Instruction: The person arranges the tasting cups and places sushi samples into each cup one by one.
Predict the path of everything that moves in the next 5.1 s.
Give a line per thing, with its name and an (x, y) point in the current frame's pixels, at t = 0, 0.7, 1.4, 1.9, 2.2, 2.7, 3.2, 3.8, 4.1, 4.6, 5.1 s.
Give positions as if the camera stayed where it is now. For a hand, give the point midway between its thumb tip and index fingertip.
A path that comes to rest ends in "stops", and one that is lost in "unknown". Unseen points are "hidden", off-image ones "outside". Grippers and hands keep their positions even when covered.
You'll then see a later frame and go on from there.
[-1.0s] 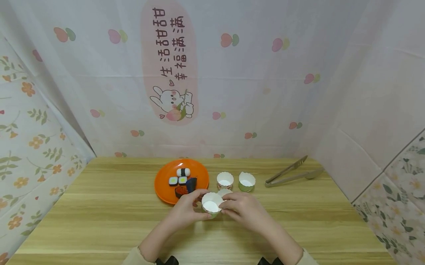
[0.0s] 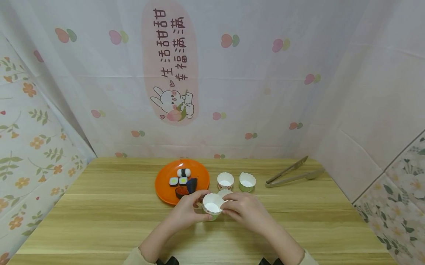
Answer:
white paper cup with red pattern: (212, 204) (215, 202) (225, 194) (234, 195) (241, 195) (246, 196) (249, 198) stops
green paper cup: (212, 216) (212, 216) (209, 206) (210, 207) (210, 208) (209, 209) stops
right hand: (225, 212) (227, 211) (236, 201) (246, 201) (252, 202) (257, 202) (259, 202) stops

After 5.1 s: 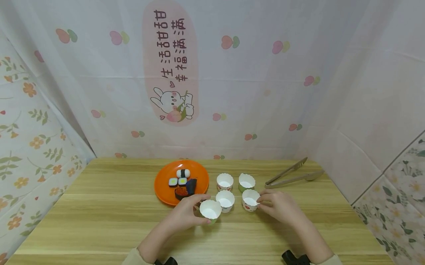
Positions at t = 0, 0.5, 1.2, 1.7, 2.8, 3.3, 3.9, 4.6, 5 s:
green paper cup: (211, 212) (211, 212) (214, 216) (216, 217) (217, 219) (217, 219) (219, 220) stops
left hand: (214, 211) (215, 212) (219, 215) (220, 217) (221, 219) (222, 219) (223, 221) (223, 219) (219, 216)
right hand: (260, 206) (260, 204) (259, 205) (258, 205) (233, 222) (230, 227) stops

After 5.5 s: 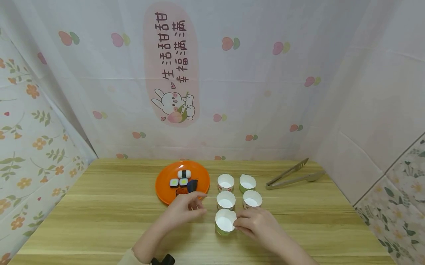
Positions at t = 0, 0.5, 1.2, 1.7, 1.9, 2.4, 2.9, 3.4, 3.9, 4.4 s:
left hand: (210, 206) (195, 193) (170, 179) (157, 182) (156, 184) (156, 186) (159, 188) stops
right hand: (237, 229) (237, 230) (238, 232) (239, 233) (239, 232) (238, 232) (238, 230) (240, 224) (247, 208) (263, 192)

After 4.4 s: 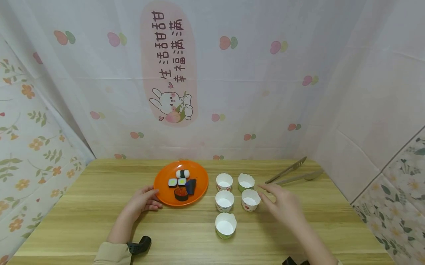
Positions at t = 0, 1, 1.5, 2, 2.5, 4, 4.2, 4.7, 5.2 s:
metal tongs: (292, 174) (292, 174) (292, 174) (292, 174) (292, 174) (297, 178) stops
right hand: (262, 191) (295, 167) (303, 169) (302, 173) (300, 172) (305, 178) stops

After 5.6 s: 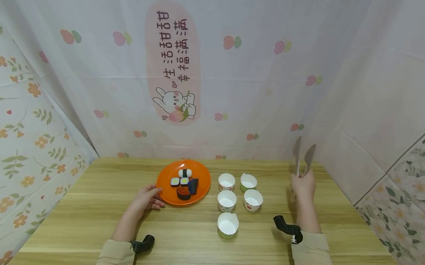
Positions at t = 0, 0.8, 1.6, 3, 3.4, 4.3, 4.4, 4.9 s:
metal tongs: (301, 169) (289, 150) (257, 151) (219, 176) (213, 184) (205, 189) (206, 191) (204, 194)
right hand: (303, 171) (293, 156) (267, 158) (232, 186) (225, 194) (221, 199) (218, 198) (215, 200)

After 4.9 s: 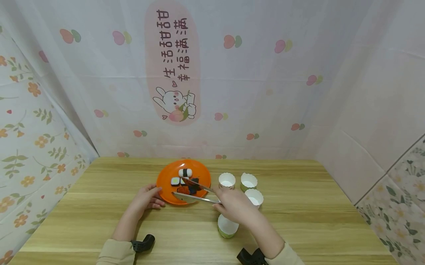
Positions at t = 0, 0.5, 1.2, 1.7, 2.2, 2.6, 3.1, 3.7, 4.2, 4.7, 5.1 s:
metal tongs: (204, 194) (203, 195) (202, 195) (202, 195) (202, 195) (205, 190) (216, 184) (227, 182) (235, 178) (243, 178) (247, 179)
red roe sushi with seaweed wrap: (183, 191) (183, 191) (183, 191) (182, 192) (181, 192) (185, 186) (196, 180) (206, 177) (214, 175) (222, 175) (225, 176)
right hand: (215, 199) (213, 202) (211, 201) (212, 203) (212, 201) (216, 197) (229, 192) (240, 188) (249, 185) (256, 184) (258, 184)

